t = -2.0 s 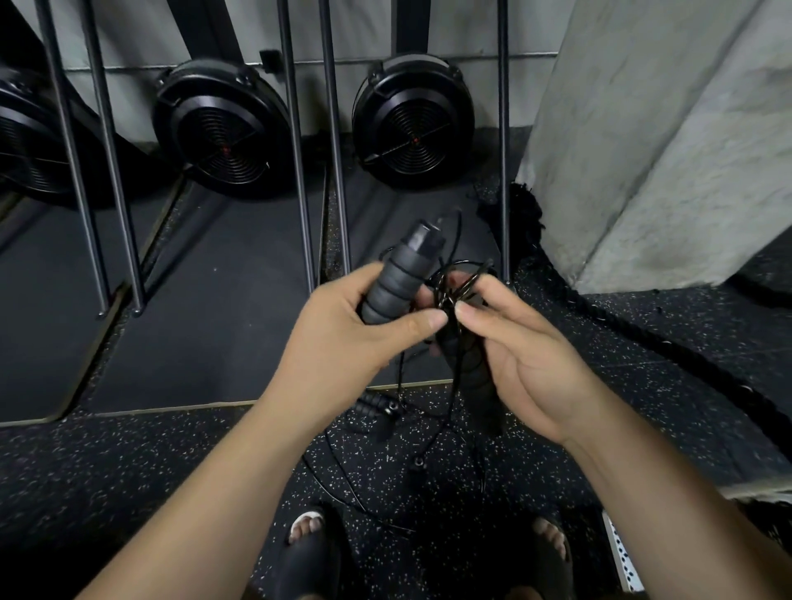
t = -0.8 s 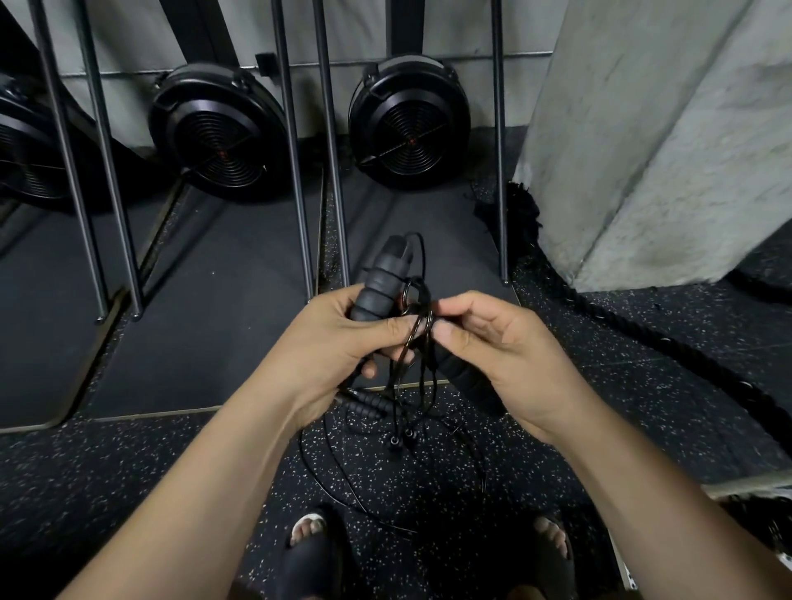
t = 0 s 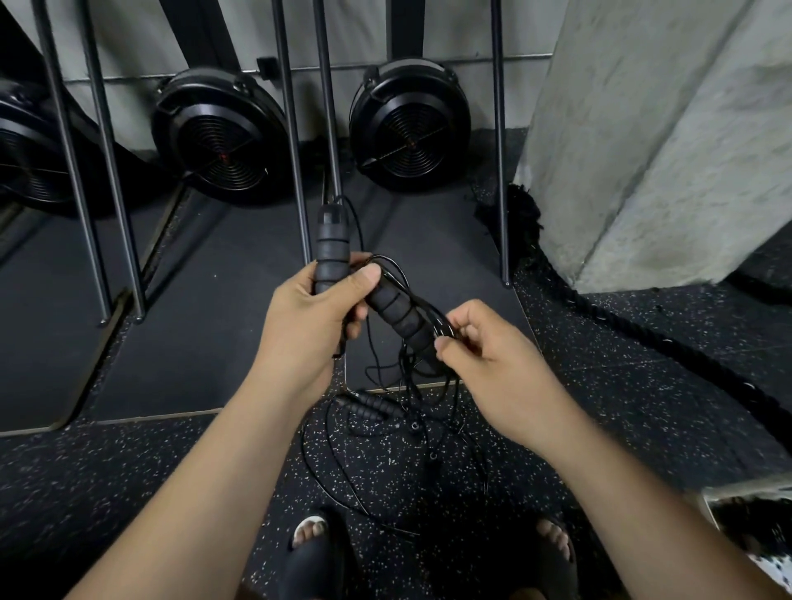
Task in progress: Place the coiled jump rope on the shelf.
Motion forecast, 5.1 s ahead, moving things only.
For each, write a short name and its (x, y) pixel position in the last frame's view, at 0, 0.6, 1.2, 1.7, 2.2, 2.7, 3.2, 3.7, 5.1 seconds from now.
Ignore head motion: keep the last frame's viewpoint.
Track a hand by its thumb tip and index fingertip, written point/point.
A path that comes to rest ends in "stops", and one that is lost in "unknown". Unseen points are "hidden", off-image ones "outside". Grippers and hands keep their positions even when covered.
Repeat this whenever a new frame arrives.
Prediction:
black jump rope with ribbed foam handles: (365, 297) (367, 316) (392, 322) (415, 327) (423, 324) (393, 316) (389, 320) (404, 327) (398, 339)
black jump rope with ribbed foam handles: (415, 328) (374, 341) (373, 353) (390, 383) (390, 388) (368, 372) (370, 376) (386, 402) (452, 359)
left hand: (372, 274)/(368, 266) (331, 245)/(345, 269) (369, 276)/(390, 295) (422, 333)/(422, 337) (434, 326)/(431, 333) (370, 280)/(385, 276) (391, 283)/(400, 287) (417, 326)/(424, 317) (424, 331)/(396, 360)
right hand: (438, 338)/(442, 343) (465, 344)/(462, 346) (489, 320)/(468, 313) (474, 307)/(458, 302) (507, 300)/(443, 299) (546, 286)/(461, 305) (476, 323)/(449, 322) (443, 359)/(423, 335) (515, 256)/(516, 282)

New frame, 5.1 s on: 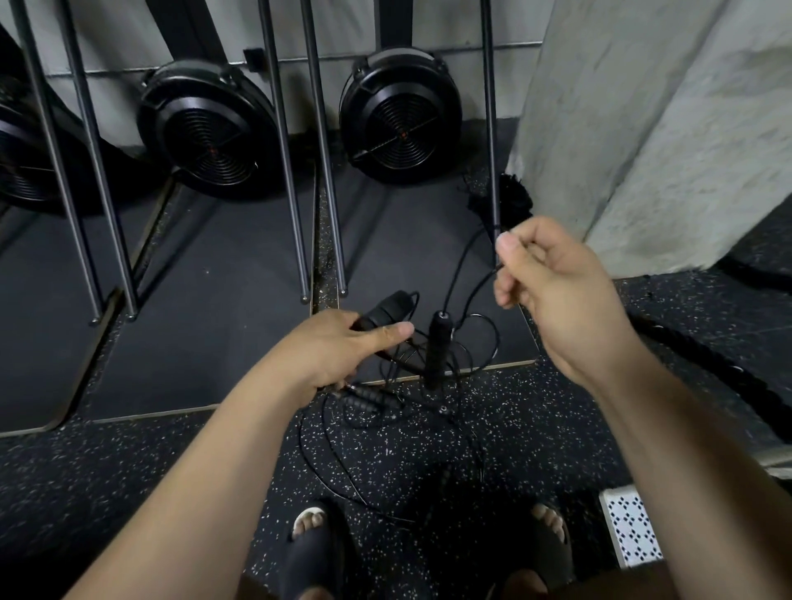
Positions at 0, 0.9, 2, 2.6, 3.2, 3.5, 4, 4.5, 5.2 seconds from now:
black jump rope with ribbed foam handles: (390, 328) (372, 279) (328, 283) (310, 280) (338, 270) (340, 273) (331, 293) (368, 309) (388, 304)
black jump rope with ribbed foam handles: (443, 346) (403, 371) (394, 384) (419, 378) (375, 360) (422, 387) (362, 369) (388, 375) (393, 374)
left hand: (415, 319)/(389, 349) (402, 271)/(391, 272) (348, 250)/(349, 248) (338, 238)/(315, 245) (355, 247)/(335, 256) (357, 247)/(334, 252) (338, 252)/(321, 255) (365, 297)/(364, 286) (415, 298)/(405, 297)
right hand: (504, 242)/(505, 268) (505, 227)/(498, 238) (393, 334)/(376, 411) (408, 408)/(409, 393) (407, 397)/(402, 403) (398, 399)/(388, 406) (424, 342)/(426, 328) (438, 302)/(426, 278) (440, 308)/(429, 297)

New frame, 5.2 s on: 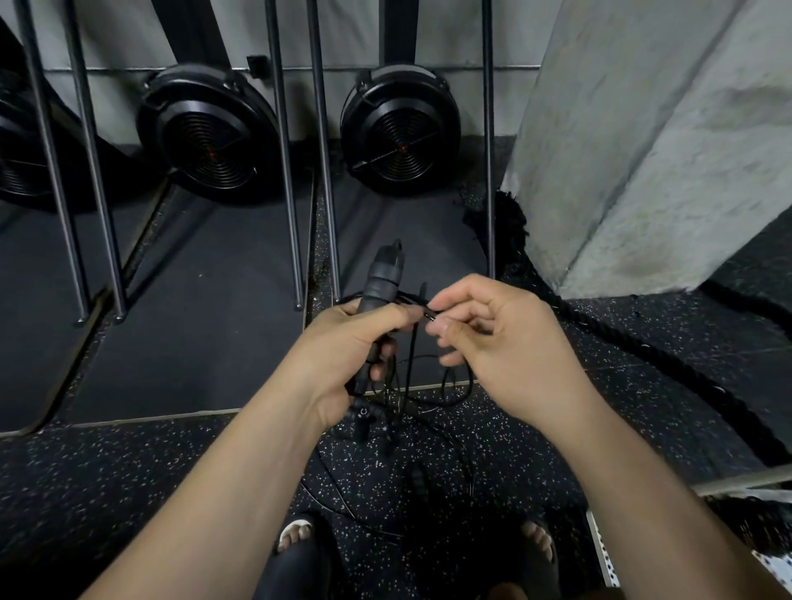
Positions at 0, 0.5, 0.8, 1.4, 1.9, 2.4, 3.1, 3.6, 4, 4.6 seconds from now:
black jump rope with ribbed foam handles: (394, 319) (396, 333) (398, 340) (398, 340) (397, 340) (381, 341) (363, 318) (346, 311) (346, 314) (347, 322)
black jump rope with ribbed foam handles: (396, 390) (411, 395) (400, 408) (370, 410) (377, 394) (352, 414) (381, 401) (367, 388) (379, 379) (393, 383)
left hand: (420, 315)/(409, 313) (423, 307)/(418, 313) (427, 357)/(417, 353) (409, 377)/(393, 371) (378, 374)/(371, 366) (388, 362)/(384, 354) (388, 312)/(377, 302) (374, 280)/(362, 281) (375, 280)/(364, 283) (376, 298)/(367, 295)
right hand: (444, 326)/(435, 314) (433, 340)/(435, 316) (451, 293)/(448, 300) (432, 282)/(437, 312) (592, 187)/(604, 199) (525, 268)/(516, 295) (406, 335)/(377, 340) (399, 353)/(398, 362) (409, 397)/(402, 353) (403, 328)/(427, 347)

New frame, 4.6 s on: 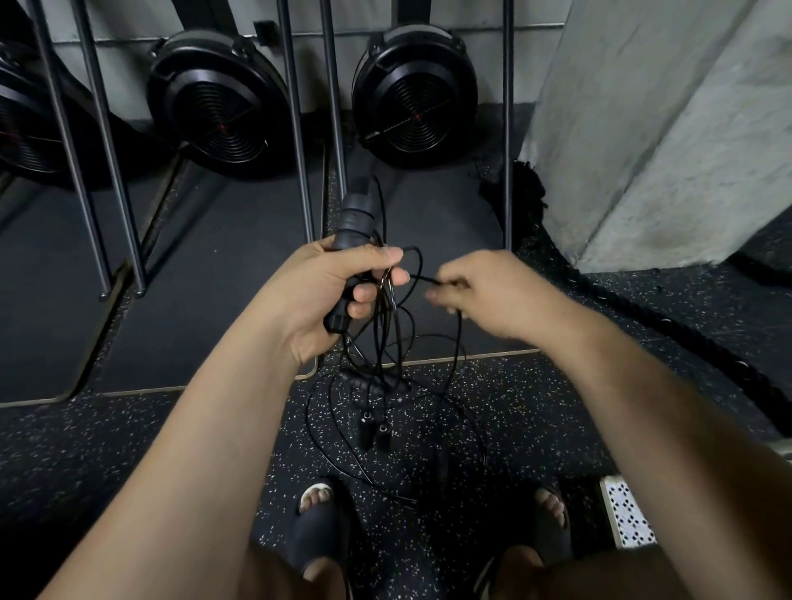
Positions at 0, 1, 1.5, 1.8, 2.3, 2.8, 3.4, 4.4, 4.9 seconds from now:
black jump rope with ribbed foam handles: (369, 285) (374, 275) (363, 271) (350, 265) (383, 283) (319, 255) (330, 274) (372, 280) (420, 296)
black jump rope with ribbed foam handles: (415, 346) (445, 305) (453, 300) (440, 289) (440, 338) (428, 292) (450, 304) (538, 323) (461, 405)
left hand: (398, 259)/(388, 257) (393, 255)/(409, 241) (386, 254)/(395, 241) (373, 244)/(378, 230) (407, 272)/(405, 267) (336, 215)/(335, 210) (352, 246)/(356, 236) (394, 281)/(410, 266) (443, 316)/(465, 296)
right hand: (423, 293)/(448, 312) (477, 179)/(493, 200) (461, 209)/(478, 225) (479, 217)/(489, 232) (421, 271)/(437, 281) (515, 377)/(516, 389) (543, 324)/(529, 327) (549, 220)/(529, 224) (358, 361)/(370, 376)

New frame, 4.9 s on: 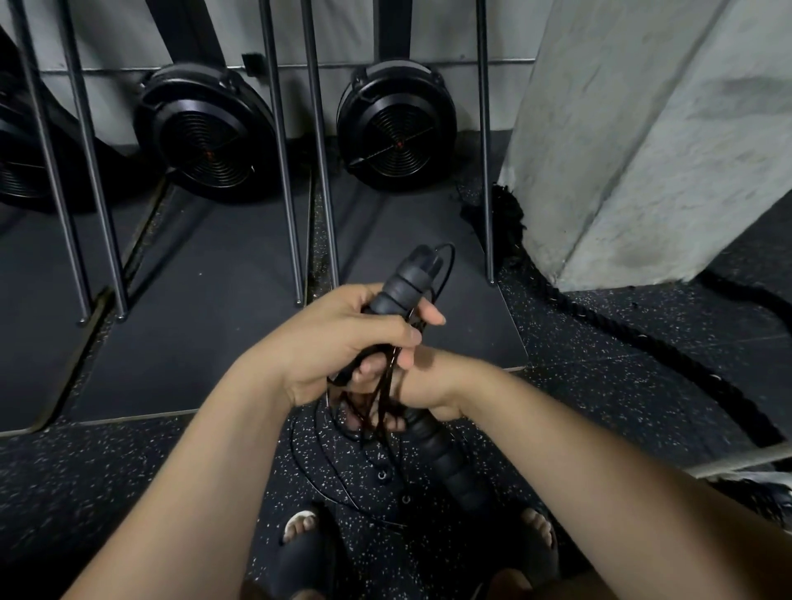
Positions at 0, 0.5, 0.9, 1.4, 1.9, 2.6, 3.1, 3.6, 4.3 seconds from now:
black jump rope with ribbed foam handles: (394, 324) (391, 349) (380, 327) (378, 329) (382, 308) (371, 311) (385, 309) (399, 289) (359, 284)
black jump rope with ribbed foam handles: (421, 433) (387, 397) (404, 387) (390, 408) (398, 390) (412, 399) (392, 473) stops
left hand: (416, 343)/(437, 323) (405, 378)/(424, 368) (393, 344)/(400, 332) (394, 336)/(399, 325) (404, 303)/(401, 296) (359, 281)/(352, 285) (385, 337)/(388, 329) (432, 334)/(426, 323) (380, 287)/(379, 280)
right hand: (336, 387)/(348, 402) (426, 344)/(416, 341) (398, 354)/(403, 363) (399, 384)/(397, 395) (361, 418)/(368, 376) (499, 382)/(498, 382) (414, 321)/(409, 325) (415, 97)/(400, 145) (409, 278)/(410, 307)

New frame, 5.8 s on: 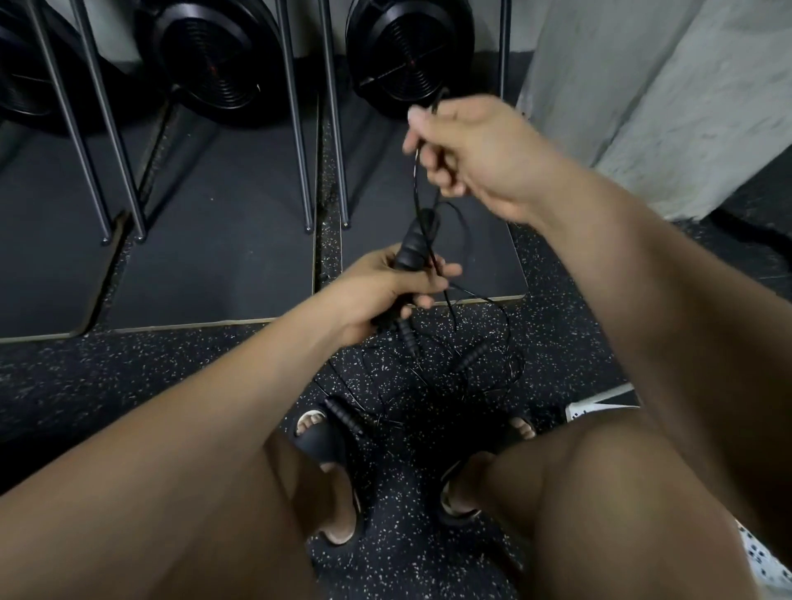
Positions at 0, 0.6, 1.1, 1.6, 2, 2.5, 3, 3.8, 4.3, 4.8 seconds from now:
black jump rope with ribbed foam handles: (418, 260) (397, 205) (385, 226) (406, 246) (403, 214) (400, 232) (399, 240) (399, 250) (389, 236) (389, 236)
left hand: (438, 288)/(436, 267) (421, 196)/(407, 190) (394, 232)/(402, 209) (423, 277)/(412, 276) (428, 215)/(416, 212) (408, 240)/(411, 223) (417, 270)/(405, 264) (415, 284)/(406, 277) (410, 253)/(398, 249) (413, 254)/(406, 243)
right hand: (414, 116)/(413, 152) (460, 247)/(454, 255) (420, 214)/(421, 237) (454, 64)/(435, 91) (436, 225)/(421, 246) (427, 180)/(429, 209) (501, 28)/(481, 62) (484, 21)/(485, 47) (416, 174)/(424, 205) (400, 245)/(409, 241)

